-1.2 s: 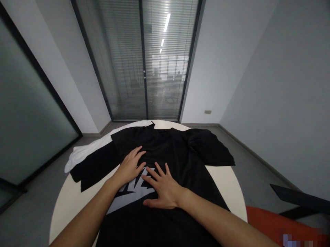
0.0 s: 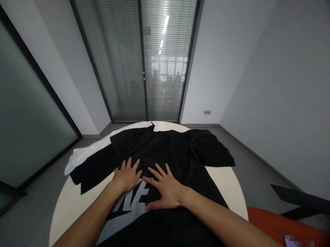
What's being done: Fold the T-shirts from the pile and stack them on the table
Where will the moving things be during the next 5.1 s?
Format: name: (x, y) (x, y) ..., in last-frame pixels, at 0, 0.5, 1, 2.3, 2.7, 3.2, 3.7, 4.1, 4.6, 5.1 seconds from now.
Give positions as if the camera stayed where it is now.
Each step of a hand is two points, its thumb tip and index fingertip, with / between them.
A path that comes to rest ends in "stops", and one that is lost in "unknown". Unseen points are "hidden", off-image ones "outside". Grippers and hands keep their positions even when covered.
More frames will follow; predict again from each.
left hand: (140, 171)/(138, 161) (127, 145)/(123, 139) (118, 137)/(114, 132) (153, 155)/(148, 148) (155, 156)/(150, 148) (158, 157)/(153, 149) stops
right hand: (148, 210)/(143, 178) (152, 182)/(151, 163) (150, 188)/(148, 168) (162, 161)/(161, 154) (197, 138)/(205, 133) (199, 138)/(207, 131) (204, 139)/(209, 141) (202, 134)/(207, 134) (196, 138)/(199, 134) (175, 145)/(176, 144)

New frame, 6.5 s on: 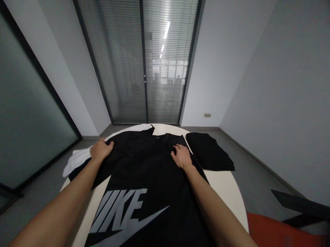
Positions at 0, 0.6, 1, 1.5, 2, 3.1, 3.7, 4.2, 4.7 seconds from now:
left hand: (114, 142)/(106, 140) (108, 139)/(106, 136) (123, 136)/(120, 127) (142, 147)/(140, 138) (128, 148)/(127, 143) (131, 149)/(130, 143) (143, 157)/(143, 147) (139, 168)/(140, 164) (150, 168)/(150, 163)
right hand: (172, 151)/(174, 147) (172, 151)/(173, 147) (172, 152)/(173, 147) (172, 152)/(173, 147) (171, 152)/(173, 146) (148, 152)/(147, 148) (137, 142)/(136, 145) (141, 147)/(141, 147) unknown

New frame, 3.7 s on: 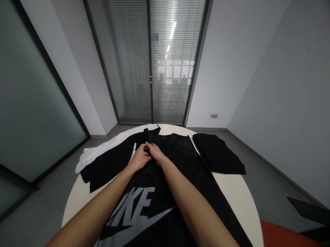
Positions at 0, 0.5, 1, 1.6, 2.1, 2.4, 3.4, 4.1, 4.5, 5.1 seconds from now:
black Nike T-shirt: (164, 187) (165, 187) (168, 187) (170, 186) (169, 179) (169, 176) (172, 184) (174, 186) stops
left hand: (150, 157)/(150, 147) (147, 168)/(147, 163) (157, 168)/(157, 163) (158, 173)/(160, 166) (160, 164)/(161, 155) (158, 160)/(159, 152) (151, 191)/(157, 191) (157, 208)/(166, 199) (161, 205)/(163, 203) (153, 183)/(139, 188)

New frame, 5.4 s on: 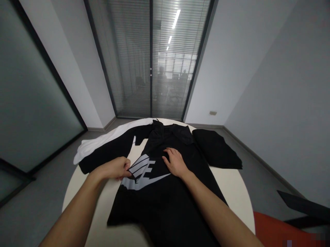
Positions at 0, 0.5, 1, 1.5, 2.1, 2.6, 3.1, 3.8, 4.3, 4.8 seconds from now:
black Nike T-shirt: (170, 178) (170, 179) (173, 178) (172, 173) (173, 169) (172, 169) (174, 175) (173, 179) stops
left hand: (134, 176)/(126, 170) (149, 174)/(150, 165) (174, 221)/(173, 213) (170, 181)/(169, 184) (165, 193)/(167, 179) (159, 177)/(161, 176) (160, 196)/(161, 184) (149, 162)/(147, 150) (141, 160)/(136, 152) (141, 165)/(138, 163)
right hand: (164, 157)/(164, 152) (164, 167)/(163, 159) (166, 166)/(166, 154) (171, 175)/(172, 169) (175, 177)/(174, 176) (174, 187)/(173, 177) (198, 209)/(194, 195) (185, 179)/(179, 159) (185, 189)/(177, 158) (186, 188)/(178, 156)

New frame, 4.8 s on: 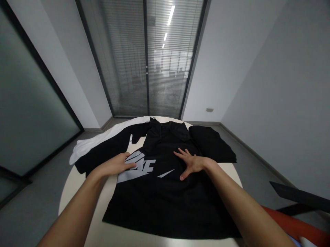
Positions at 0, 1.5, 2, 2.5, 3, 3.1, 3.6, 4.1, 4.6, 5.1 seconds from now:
left hand: (138, 162)/(134, 160) (135, 159)/(139, 158) (143, 160)/(145, 153) (156, 164)/(154, 158) (154, 156)/(150, 153) (158, 160)/(153, 157) (153, 196)/(155, 180) (156, 185)/(165, 175) (152, 171)/(157, 162) (150, 163)/(154, 159)
right hand: (182, 183)/(174, 152) (148, 226)/(147, 213) (146, 237)/(138, 222) (156, 194)/(153, 190) (150, 204)/(142, 191) (154, 188)/(148, 187) (162, 166)/(156, 164) (167, 160)/(160, 157) (148, 226)/(149, 210) (142, 245)/(137, 241)

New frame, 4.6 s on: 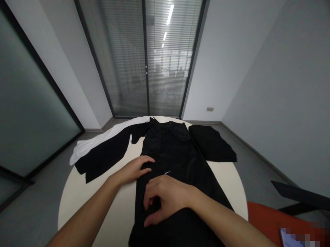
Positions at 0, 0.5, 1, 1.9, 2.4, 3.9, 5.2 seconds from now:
black Nike T-shirt: (174, 174) (174, 175) (173, 177) (172, 177) (171, 177) (169, 175) (162, 175)
left hand: (151, 171)/(156, 162) (149, 163)/(153, 159) (150, 167)/(155, 158) (159, 180)/(162, 161) (162, 192)/(164, 162) (161, 182)/(162, 160) (161, 169)/(163, 153)
right hand: (146, 226)/(147, 211) (140, 246)/(136, 241) (157, 163)/(158, 167) (161, 146)/(162, 141) (178, 142)/(183, 136) (167, 149)/(167, 137) (170, 153)/(167, 148)

